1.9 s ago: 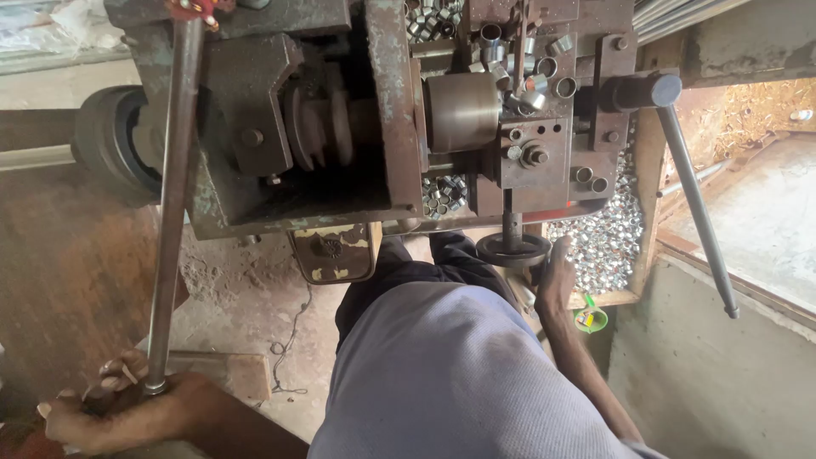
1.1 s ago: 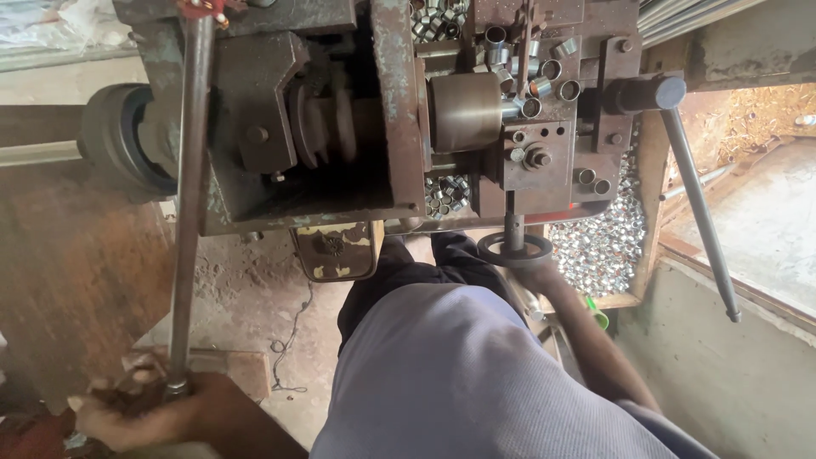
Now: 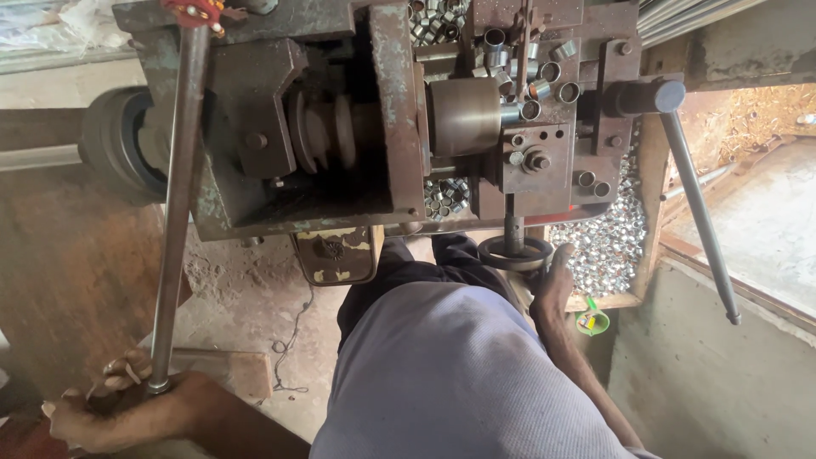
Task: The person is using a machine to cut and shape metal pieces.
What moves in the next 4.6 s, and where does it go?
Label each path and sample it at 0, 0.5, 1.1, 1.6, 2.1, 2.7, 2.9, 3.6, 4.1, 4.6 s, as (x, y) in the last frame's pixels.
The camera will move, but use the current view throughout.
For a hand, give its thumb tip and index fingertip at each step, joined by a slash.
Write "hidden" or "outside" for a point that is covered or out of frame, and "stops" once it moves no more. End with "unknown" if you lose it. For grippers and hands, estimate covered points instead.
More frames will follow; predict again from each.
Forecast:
left hand: (57, 417)/(77, 380) (116, 368)/(65, 396) (104, 395)/(86, 379) (123, 373)/(64, 408) (116, 376)/(68, 393) (62, 419)/(78, 381) (73, 417)/(84, 381) (137, 386)/(99, 396) (114, 371)/(57, 405) (75, 417)/(77, 383)
right hand: (573, 248)/(532, 255) (571, 242)/(534, 261) (522, 289)/(505, 281) (475, 268)/(475, 268) (527, 255)/(506, 273) (576, 244)/(541, 270) (516, 255)/(511, 250) (494, 255)/(495, 253) (519, 260)/(513, 253) (572, 248)/(535, 252)

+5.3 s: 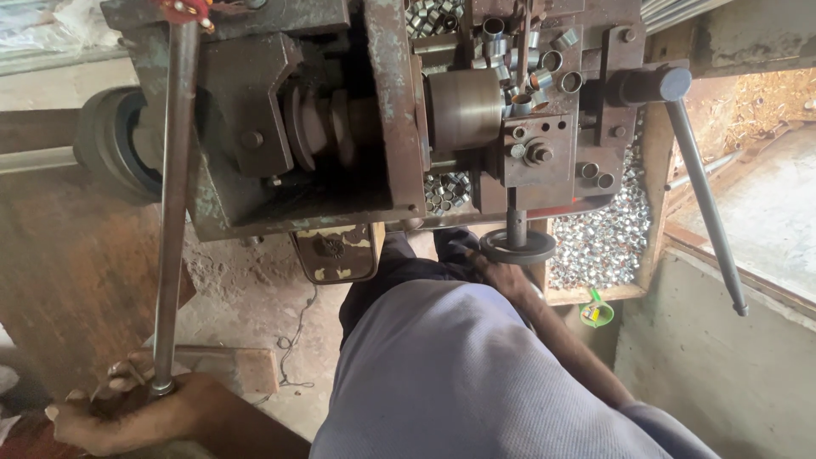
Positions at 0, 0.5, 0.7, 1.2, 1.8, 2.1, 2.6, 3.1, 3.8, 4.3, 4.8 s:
left hand: (121, 370)/(68, 404) (98, 411)/(117, 381) (101, 398)/(59, 398) (121, 395)/(81, 390) (108, 389)/(70, 392) (112, 372)/(70, 402) (89, 419)/(87, 385) (129, 381)/(53, 417) (125, 369)/(56, 412) (109, 387)/(73, 389) (111, 381)/(65, 402)
right hand: (482, 254)/(484, 248) (493, 258)/(485, 246) (505, 257)/(497, 248) (480, 267)/(487, 257) (577, 240)/(542, 268) (526, 250)/(516, 255) (503, 277)/(496, 267) (488, 272)/(484, 272) (574, 241)/(536, 248) (553, 241)/(522, 261) (528, 279)/(510, 273)

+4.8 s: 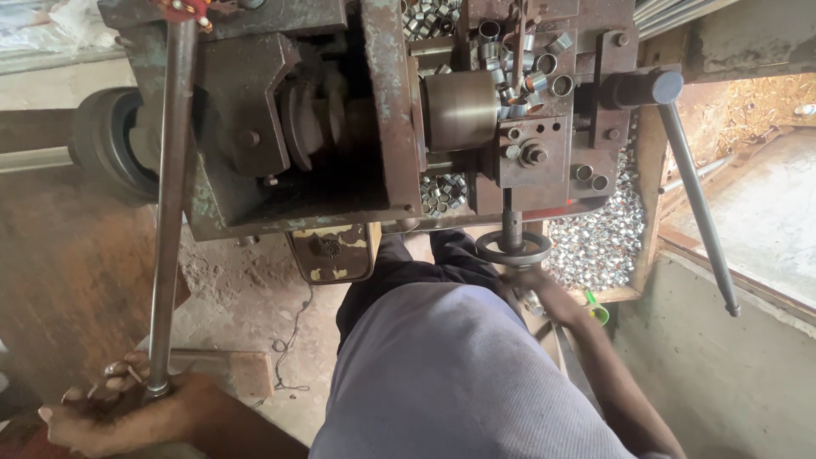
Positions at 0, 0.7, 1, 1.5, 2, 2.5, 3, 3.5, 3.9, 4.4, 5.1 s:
left hand: (102, 385)/(54, 407) (115, 370)/(55, 406) (122, 385)/(53, 416) (77, 431)/(86, 392) (97, 391)/(49, 406) (129, 372)/(80, 402) (91, 410)/(52, 406) (90, 417)/(85, 388) (72, 430)/(82, 390) (64, 428)/(91, 386) (69, 423)/(80, 386)
right hand: (523, 280)/(505, 275) (528, 264)/(521, 257) (528, 256)/(507, 265) (575, 242)/(535, 255) (513, 256)/(508, 247) (504, 250)/(497, 244) (498, 257)/(494, 247) (573, 244)/(534, 257) (558, 249)/(526, 268) (527, 272)/(518, 276) (526, 276)/(517, 275)

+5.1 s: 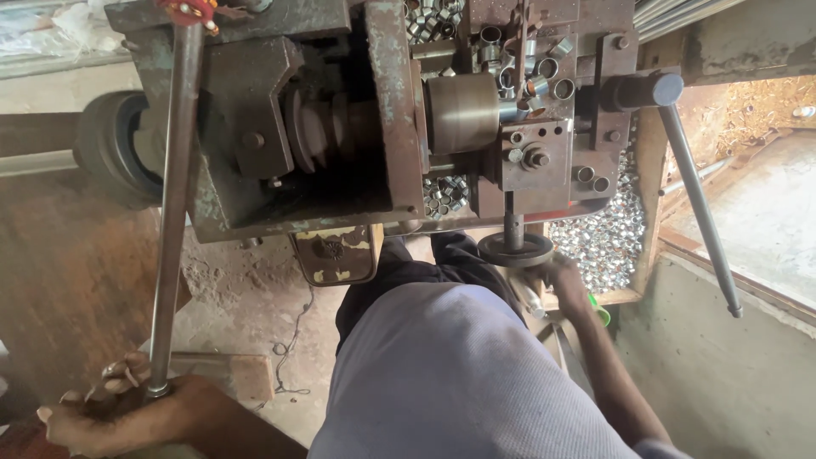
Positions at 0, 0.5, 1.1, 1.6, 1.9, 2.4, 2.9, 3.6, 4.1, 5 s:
left hand: (67, 423)/(79, 386) (123, 380)/(46, 416) (106, 387)/(58, 402) (56, 432)/(90, 388) (113, 390)/(78, 409) (99, 417)/(55, 416) (49, 428)/(72, 391) (77, 426)/(78, 380) (146, 380)/(93, 409) (122, 370)/(50, 405)
right hand: (526, 277)/(517, 276) (565, 246)/(527, 252) (530, 246)/(516, 262) (497, 275)/(492, 275) (503, 258)/(492, 247) (492, 261)/(486, 248) (568, 247)/(528, 266) (484, 258)/(484, 252) (499, 255)/(490, 247) (558, 249)/(522, 264)

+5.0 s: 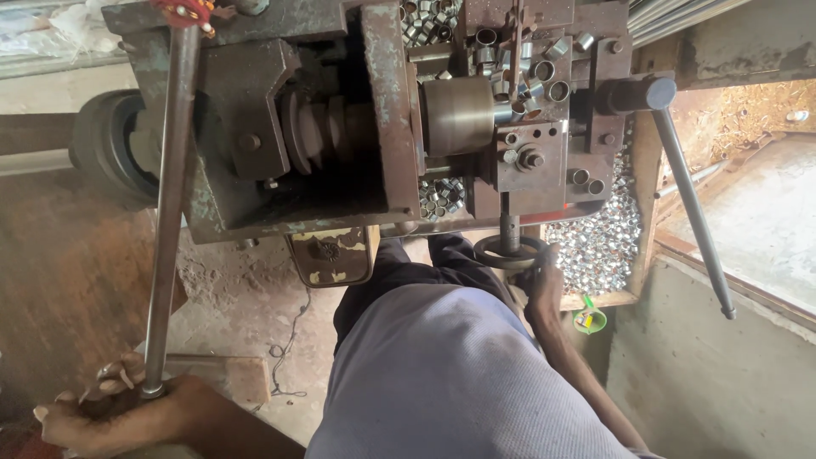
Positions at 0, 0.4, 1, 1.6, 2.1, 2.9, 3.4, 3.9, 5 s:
left hand: (115, 368)/(41, 403) (113, 369)/(46, 403) (98, 398)/(60, 384) (91, 393)/(36, 403) (104, 389)/(36, 416) (87, 431)/(76, 386) (132, 361)/(52, 406) (133, 364)/(38, 407) (115, 381)/(58, 399)
right hand: (556, 247)/(520, 263) (575, 242)/(533, 260) (532, 257)/(521, 249) (472, 263)/(474, 257) (494, 263)/(484, 268) (568, 241)/(529, 258) (533, 272)/(518, 269) (486, 256)/(490, 248) (577, 240)/(537, 255)

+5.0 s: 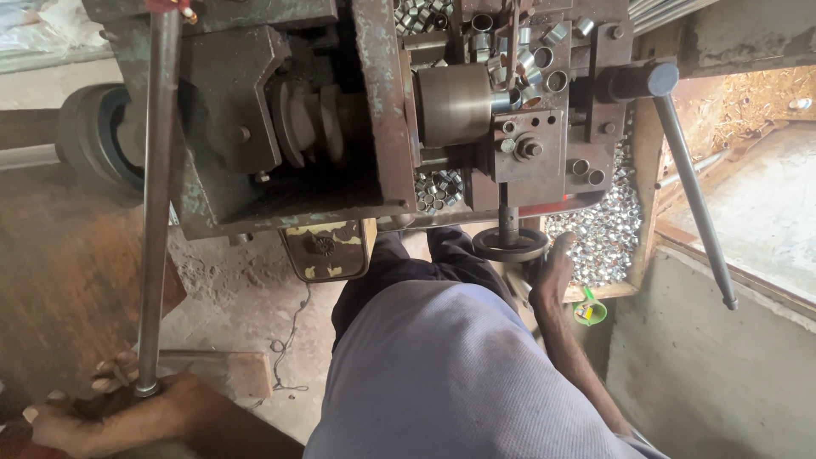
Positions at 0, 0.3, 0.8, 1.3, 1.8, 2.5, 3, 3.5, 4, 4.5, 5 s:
left hand: (104, 381)/(44, 399) (100, 386)/(46, 394) (94, 387)/(40, 402) (90, 403)/(62, 385) (109, 368)/(42, 405) (110, 371)/(41, 401) (105, 364)/(39, 394) (117, 376)/(40, 417) (93, 380)/(35, 393) (66, 411)/(64, 377) (117, 395)/(53, 404)
right hand: (574, 236)/(534, 252) (531, 245)/(519, 243) (495, 276)/(485, 272) (481, 270)/(481, 266) (527, 245)/(503, 258) (571, 239)/(532, 260) (532, 261)/(524, 256) (481, 249)/(488, 248) (477, 259)/(481, 246) (569, 240)/(529, 257) (495, 257)/(493, 254)

